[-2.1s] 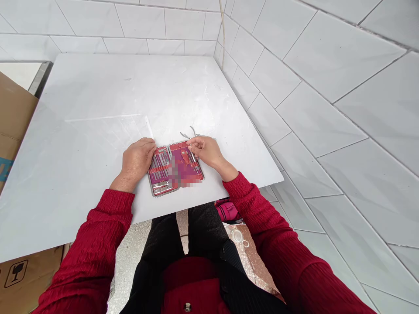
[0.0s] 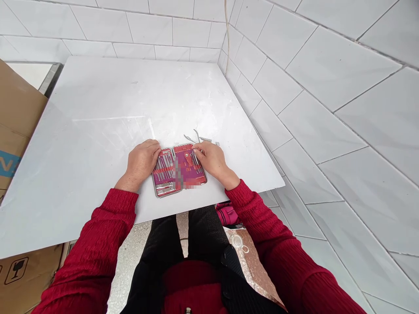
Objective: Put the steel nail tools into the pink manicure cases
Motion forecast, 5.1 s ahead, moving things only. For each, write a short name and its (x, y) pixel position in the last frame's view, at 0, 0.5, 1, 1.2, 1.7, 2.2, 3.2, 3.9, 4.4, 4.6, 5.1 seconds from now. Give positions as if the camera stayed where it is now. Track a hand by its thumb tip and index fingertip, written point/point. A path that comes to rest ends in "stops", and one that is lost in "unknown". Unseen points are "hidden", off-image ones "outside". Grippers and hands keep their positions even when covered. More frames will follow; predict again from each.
right hand: (197, 150)/(191, 149) (216, 133)/(212, 132) (218, 136)/(215, 137) (218, 137)/(214, 138) (218, 138)/(214, 139) (217, 138)/(214, 140) (215, 139)/(213, 137) (210, 140)/(208, 144) (213, 140)/(211, 141) (211, 141)/(210, 141) (198, 141)/(199, 143)

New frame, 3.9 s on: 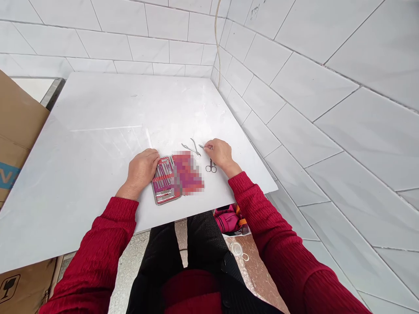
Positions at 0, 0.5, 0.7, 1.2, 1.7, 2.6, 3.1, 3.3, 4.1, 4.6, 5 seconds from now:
steel cuticle nippers: (193, 147) (193, 147) (193, 147) (191, 147) (192, 145) (180, 158) (183, 160) (183, 156) (188, 152) (189, 155) (189, 161)
left hand: (158, 157)/(161, 161) (158, 157)/(161, 161) (158, 157)/(161, 162) (157, 158)/(161, 162) (158, 159)/(161, 162) (184, 156)/(184, 164) (191, 156)/(186, 165) (186, 153)/(185, 161) (188, 162)/(189, 167) stops
right hand: (207, 149)/(205, 152) (210, 148)/(207, 150) (208, 149)/(206, 150) (196, 150)/(197, 152) (199, 152)/(198, 155) (183, 167)/(183, 165) (180, 149)/(184, 154) (181, 143)/(183, 149) (185, 138)/(187, 145) (185, 144)/(182, 142) (186, 149)/(181, 146)

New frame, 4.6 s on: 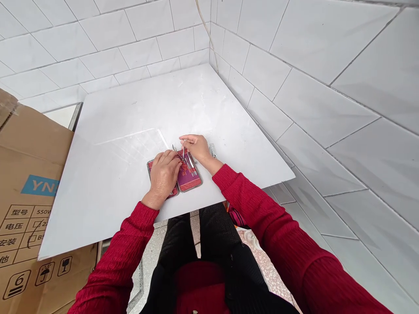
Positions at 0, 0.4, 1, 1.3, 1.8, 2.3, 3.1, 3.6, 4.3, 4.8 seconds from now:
steel cuticle nippers: (180, 154) (183, 158) (181, 163) stops
small slanted steel nail clipper: hidden hidden hidden hidden (199, 142) (192, 143) (175, 157) (174, 160) (179, 161) (181, 152)
left hand: (180, 161)/(183, 164) (180, 160)/(184, 163) (174, 163)/(178, 162) (173, 162)/(177, 161) (173, 161)/(178, 163) (172, 162)/(178, 164) (170, 157)/(175, 162) (169, 159)/(175, 164) (175, 163)/(180, 167) (172, 163)/(177, 164)
right hand: (179, 142)/(177, 140) (181, 147)/(176, 145) (181, 149)/(180, 155) (193, 139)/(190, 142) (204, 142)/(204, 147) (198, 144)/(196, 149) (172, 156)/(177, 157) (178, 162)/(178, 162) (188, 164)/(186, 166) (183, 149)/(186, 148)

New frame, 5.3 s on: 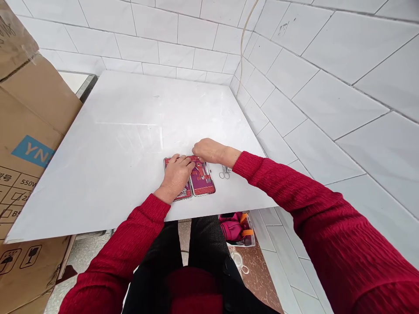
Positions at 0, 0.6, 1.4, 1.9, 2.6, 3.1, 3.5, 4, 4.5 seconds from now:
medium steel nail clipper: (228, 169) (228, 169) (228, 169) (228, 169) (231, 164) (226, 161) (226, 159) (203, 178) (196, 175)
left hand: (192, 166)/(193, 168) (192, 166)/(194, 169) (193, 165)/(196, 167) (183, 158)/(186, 161) (175, 158)/(177, 161) (176, 159)/(177, 164) stops
right hand: (200, 157)/(200, 157) (198, 156)/(198, 159) (211, 150)/(205, 148) (231, 165)/(234, 167) (230, 166)/(232, 165) (230, 165)/(230, 168) (231, 164)/(230, 167) (209, 183)/(211, 181) (199, 182)/(200, 179)

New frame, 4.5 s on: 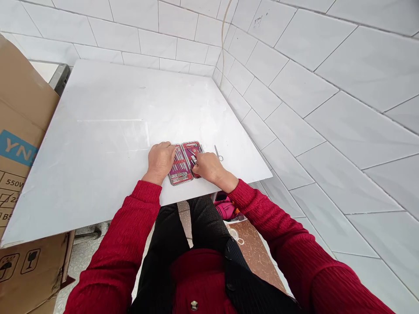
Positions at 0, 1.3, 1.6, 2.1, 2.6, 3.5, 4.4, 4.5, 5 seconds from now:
small steel scissors: (218, 154) (218, 154) (218, 154) (218, 152) (214, 154) (206, 171) (201, 166) stops
right hand: (197, 166)/(197, 164) (190, 162)/(189, 161) (208, 156)/(207, 153) (223, 157)/(221, 160) (218, 158)/(219, 157) (211, 178)/(213, 180) (201, 173)/(205, 174) stops

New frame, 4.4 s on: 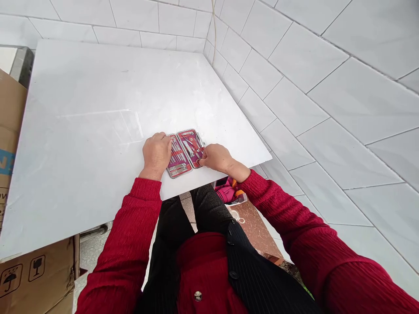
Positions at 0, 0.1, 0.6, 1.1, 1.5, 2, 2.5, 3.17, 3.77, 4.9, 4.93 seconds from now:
large steel nail clipper: (178, 169) (178, 169) (178, 169) (178, 169) (178, 169) (178, 169) (177, 171) (188, 160) (134, 173) stops
left hand: (170, 141)/(172, 146) (170, 141)/(172, 146) (170, 141)/(172, 146) (168, 139)/(171, 143) (167, 173)/(168, 170) (172, 187)/(178, 179) stops
right hand: (200, 163)/(204, 164) (198, 162)/(203, 163) (201, 160)/(203, 165) (204, 166)/(200, 164) (204, 165)/(199, 164) (191, 169)/(187, 165) (183, 173)/(184, 169) (192, 163)/(195, 159) (143, 171)/(144, 166) (164, 151)/(163, 149) (165, 151)/(163, 150)

